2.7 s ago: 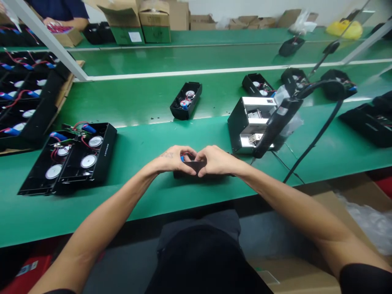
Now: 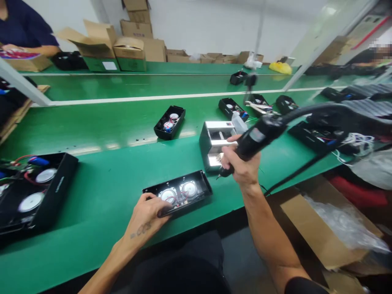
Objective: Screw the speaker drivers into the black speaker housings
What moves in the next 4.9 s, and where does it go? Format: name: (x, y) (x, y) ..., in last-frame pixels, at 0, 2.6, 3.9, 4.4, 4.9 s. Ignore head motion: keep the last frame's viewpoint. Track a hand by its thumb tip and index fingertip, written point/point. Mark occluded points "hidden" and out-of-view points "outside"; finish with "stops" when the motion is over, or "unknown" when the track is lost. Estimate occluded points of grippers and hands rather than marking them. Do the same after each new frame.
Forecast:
black speaker housing with two drivers: (178, 194) (168, 201) stops
black electric screwdriver: (251, 143) hidden (234, 185) (222, 195) (205, 201)
left hand: (167, 209)/(171, 208) (169, 213)/(170, 205) (185, 209)/(181, 210) (186, 208)/(182, 211) (183, 212)/(183, 213)

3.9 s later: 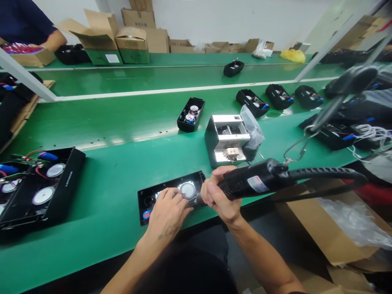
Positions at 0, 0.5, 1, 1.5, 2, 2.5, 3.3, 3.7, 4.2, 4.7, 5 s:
black speaker housing with two drivers: (173, 198) (172, 199) (170, 198) (155, 172) (136, 118) stops
black speaker housing with two drivers: (48, 188) (48, 188) (48, 188) (48, 188) (48, 188) (97, 189) (181, 197) (182, 197) (186, 202) (188, 202) (188, 196)
black electric screwdriver: (245, 183) (231, 193) (212, 199) (247, 147) stops
left hand: (190, 206)/(186, 206) (191, 205)/(187, 207) (189, 209)/(189, 209) (149, 188)/(146, 167) (117, 156)/(107, 143) (132, 189)/(132, 175) (126, 200)/(132, 194) (152, 198)/(159, 185) (171, 223)/(170, 210) (169, 220)/(173, 218) (173, 217)/(174, 211)
right hand: (208, 185)/(216, 175) (192, 196)/(200, 188) (180, 201)/(189, 195) (236, 176)/(257, 163) unknown

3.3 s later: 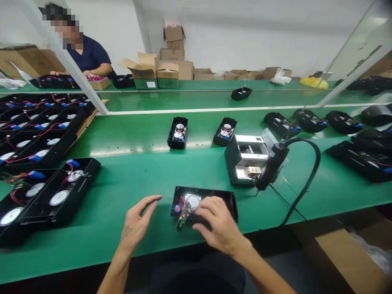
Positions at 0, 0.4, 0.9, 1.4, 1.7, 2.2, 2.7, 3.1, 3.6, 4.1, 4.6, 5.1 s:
black speaker housing with two drivers: (204, 207) (204, 207) (207, 212) (208, 214) (208, 207) (202, 198) (202, 197) (205, 204) (203, 213) (201, 204) (209, 200) (204, 201)
black electric screwdriver: (272, 167) (272, 167) (272, 167) (272, 167) (272, 167) (272, 167) (272, 167) (272, 167) (280, 174) (317, 162) (303, 185) (270, 201)
left hand: (157, 201)/(160, 197) (177, 203)/(183, 193) (192, 232)/(194, 217) (189, 229)/(194, 227) (194, 225)/(196, 219) (194, 210)/(187, 206) (196, 210)/(185, 205) (192, 223)/(190, 218) (189, 223)/(193, 225) (193, 216)/(193, 218) (199, 216)/(199, 217) (199, 216)/(202, 213)
right hand: (198, 219)/(196, 213) (209, 206)/(200, 206) (205, 227)/(205, 231) (212, 228)/(205, 231) (204, 226)/(198, 221) (197, 211)/(196, 202) (195, 211)/(197, 203) (206, 208)/(202, 199) (261, 168)/(269, 164) (292, 151)/(296, 152) (261, 183)/(266, 177) unknown

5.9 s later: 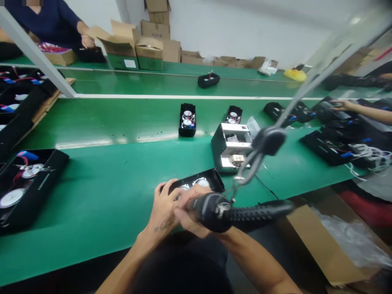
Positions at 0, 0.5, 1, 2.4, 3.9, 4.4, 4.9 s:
black speaker housing with two drivers: (194, 190) (189, 195) (187, 193) (182, 195) (148, 115) stops
black speaker housing with two drivers: (23, 189) (23, 189) (23, 189) (23, 189) (23, 189) (80, 209) (165, 201)
black electric screwdriver: (209, 211) (289, 145) (289, 158) (236, 193) hidden (253, 154) (253, 154)
left hand: (182, 203)/(190, 199) (173, 209)/(172, 197) (196, 209)/(193, 198) (195, 206)/(193, 202) (46, 189)/(32, 174) (150, 193)/(154, 174) (164, 213)/(167, 211)
right hand: (176, 212)/(181, 208) (264, 136)/(271, 136) (258, 157)/(264, 152) (205, 193)/(210, 186) unknown

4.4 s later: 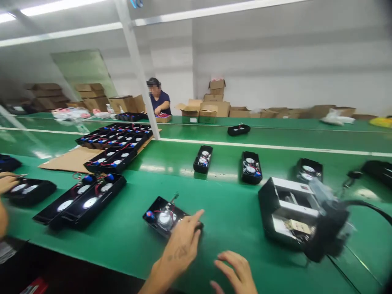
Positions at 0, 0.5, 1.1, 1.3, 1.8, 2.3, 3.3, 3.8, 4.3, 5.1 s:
black speaker housing with two drivers: (171, 220) (219, 241) (212, 240) (212, 240) (210, 237) (211, 231) (211, 232) (219, 240) (222, 242) (240, 239)
black electric screwdriver: (328, 233) (328, 233) (328, 233) (328, 233) (328, 233) (328, 233) (328, 233) (328, 233) (340, 242) (356, 240)
left hand: (194, 229)/(201, 210) (203, 258)/(208, 258) (195, 257)/(201, 243) (194, 257)/(204, 249) (194, 259)/(206, 256) (204, 241)/(207, 223) (205, 243)/(206, 224) (199, 257)/(204, 250) (197, 255)/(203, 256) (219, 257)/(222, 256)
right hand: (211, 276)/(209, 262) (233, 248)/(230, 245) (216, 252)/(207, 254) (218, 262)/(209, 267) (214, 274)/(210, 274) (210, 240)/(210, 236) (205, 243)/(210, 236) (267, 232)/(273, 220) (312, 232)/(323, 229) (304, 225)/(314, 215)

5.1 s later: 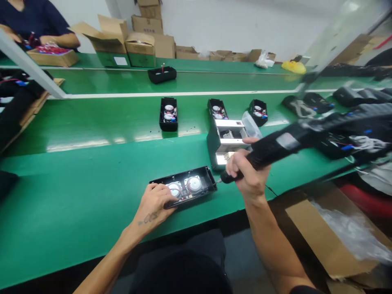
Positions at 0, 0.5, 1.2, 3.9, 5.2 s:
black speaker housing with two drivers: (184, 187) (177, 191) (180, 186) (173, 189) (130, 115)
black electric screwdriver: (266, 152) (208, 176) (197, 197) (253, 176) (243, 156)
left hand: (175, 204)/(177, 203) (177, 203)/(178, 200) (172, 202)/(173, 205) (183, 197)/(183, 197) (147, 110)/(144, 109)
right hand: (234, 154)/(242, 142) (166, 187)/(174, 170) (156, 210)/(162, 196) (209, 172)/(220, 160) unknown

